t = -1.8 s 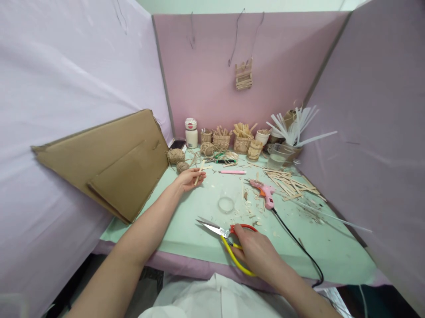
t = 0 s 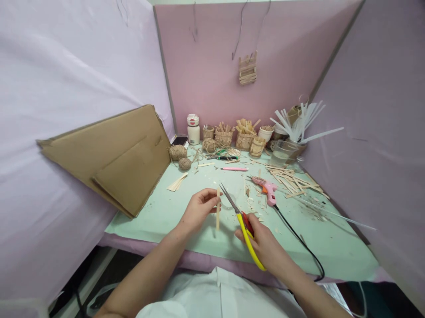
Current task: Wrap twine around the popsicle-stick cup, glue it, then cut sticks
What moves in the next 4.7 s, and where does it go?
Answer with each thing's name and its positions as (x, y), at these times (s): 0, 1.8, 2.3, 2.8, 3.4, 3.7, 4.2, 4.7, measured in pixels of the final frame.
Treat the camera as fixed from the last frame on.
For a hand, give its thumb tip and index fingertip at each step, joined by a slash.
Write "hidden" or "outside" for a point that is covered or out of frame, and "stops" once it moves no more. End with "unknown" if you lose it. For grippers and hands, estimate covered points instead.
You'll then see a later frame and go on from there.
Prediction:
red and yellow handled scissors: (242, 221) hidden hidden (223, 224) (225, 227) stops
pair of popsicle sticks: hidden hidden hidden (230, 131) (186, 190) (193, 198) (196, 196) (194, 199)
left hand: (222, 198)/(222, 196) (236, 124)/(235, 124) (236, 120)/(236, 121) (221, 122)/(217, 124) (189, 178)/(191, 179) (196, 178)/(198, 178) (192, 201)/(192, 205) (176, 182)/(175, 184)

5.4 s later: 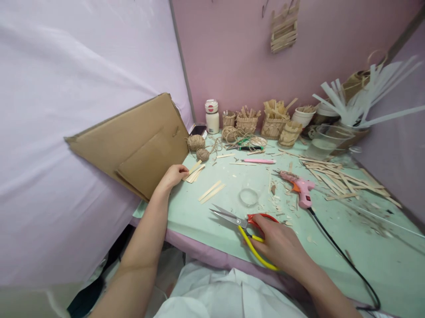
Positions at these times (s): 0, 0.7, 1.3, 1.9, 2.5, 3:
left hand: (189, 173)/(189, 174) (190, 174)/(191, 173) (190, 172)/(190, 172) (207, 190)/(207, 191) (204, 190)/(207, 192) (204, 188)/(207, 189)

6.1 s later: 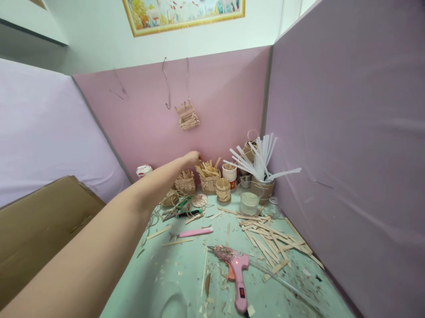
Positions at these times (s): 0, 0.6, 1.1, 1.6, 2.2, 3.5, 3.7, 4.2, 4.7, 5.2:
wide popsicle stick: hidden (195, 152) (133, 243) outside outside outside outside outside outside outside
wide popsicle stick: hidden (194, 153) (92, 285) outside outside outside outside hidden hidden hidden
left hand: (203, 162)/(202, 162) (187, 143)/(190, 144) (126, 223)/(132, 224) (94, 307)/(100, 311) outside outside outside outside outside outside

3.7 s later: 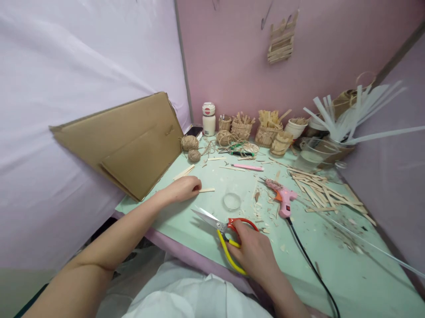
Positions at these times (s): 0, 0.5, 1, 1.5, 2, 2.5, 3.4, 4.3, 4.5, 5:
red and yellow handled scissors: (223, 229) (223, 228) (235, 222) (229, 226) (222, 230) (222, 230) (226, 233) (231, 242) (236, 240) (231, 238)
wide popsicle stick: (205, 190) (194, 187) (205, 197) (207, 213) (206, 223) (206, 225) (206, 226) (201, 228) (202, 227) (199, 212)
wide popsicle stick: (205, 190) (170, 192) stops
left hand: (197, 191)/(200, 192) (200, 186)/(201, 183) (209, 194)/(211, 187) (212, 203)/(212, 205) (213, 213)/(212, 209) (213, 215)/(212, 211) (212, 218)/(214, 213) (211, 224)/(220, 221) (211, 223)/(220, 220) (211, 203)/(216, 206)
right hand: (230, 240)/(232, 233) (227, 236)/(231, 233) (225, 231)/(230, 231) (220, 233)/(224, 239) (212, 236)/(217, 244) (210, 237)/(216, 244) (214, 239)/(223, 250) (221, 250)/(238, 266) (226, 246)/(238, 259) (221, 244)/(231, 258)

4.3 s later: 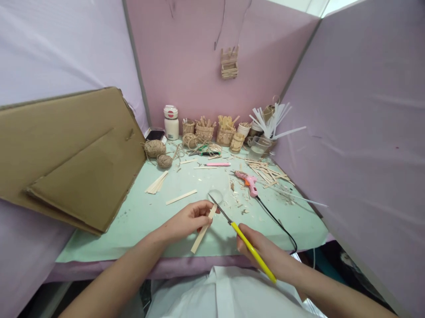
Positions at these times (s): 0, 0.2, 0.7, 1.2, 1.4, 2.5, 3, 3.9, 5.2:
red and yellow handled scissors: (236, 228) (242, 223) (237, 223) (237, 222) (234, 223) (229, 228) (228, 228) (231, 230) (242, 237)
wide popsicle stick: (204, 229) (204, 228) (197, 215) (195, 218) (207, 222) (214, 229) (215, 228) (213, 230) (200, 230)
left hand: (212, 221)/(219, 216) (213, 220)/(219, 215) (207, 202)/(212, 203) (207, 199)/(208, 203) (214, 206)/(212, 206) (219, 213)/(213, 212) (220, 213)/(214, 213) (218, 214)/(214, 212) (214, 222)/(221, 218)
right hand: (233, 238)/(247, 244) (238, 230)/(245, 239) (233, 231)/(239, 241) (229, 231)/(238, 238) (228, 231)/(235, 240) (222, 236)/(231, 247) (222, 237)/(231, 246) (224, 238)/(236, 247) (237, 244)/(249, 257)

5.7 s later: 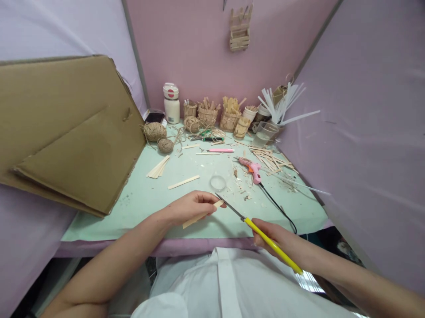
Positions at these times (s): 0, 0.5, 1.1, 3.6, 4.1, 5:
red and yellow handled scissors: (251, 224) (257, 211) (248, 213) (240, 218) stops
wide popsicle stick: (201, 215) (204, 208) (201, 197) (161, 162) hidden hidden
left hand: (219, 210)/(225, 209) (217, 200)/(223, 199) (210, 185)/(206, 185) (162, 158)/(163, 159) (189, 181)/(189, 183) (192, 178)/(188, 181)
right hand: (248, 235)/(261, 243) (256, 215)/(258, 230) (246, 220)/(249, 231) (238, 227)/(245, 235) (235, 227)/(246, 235) (237, 231)/(249, 234)

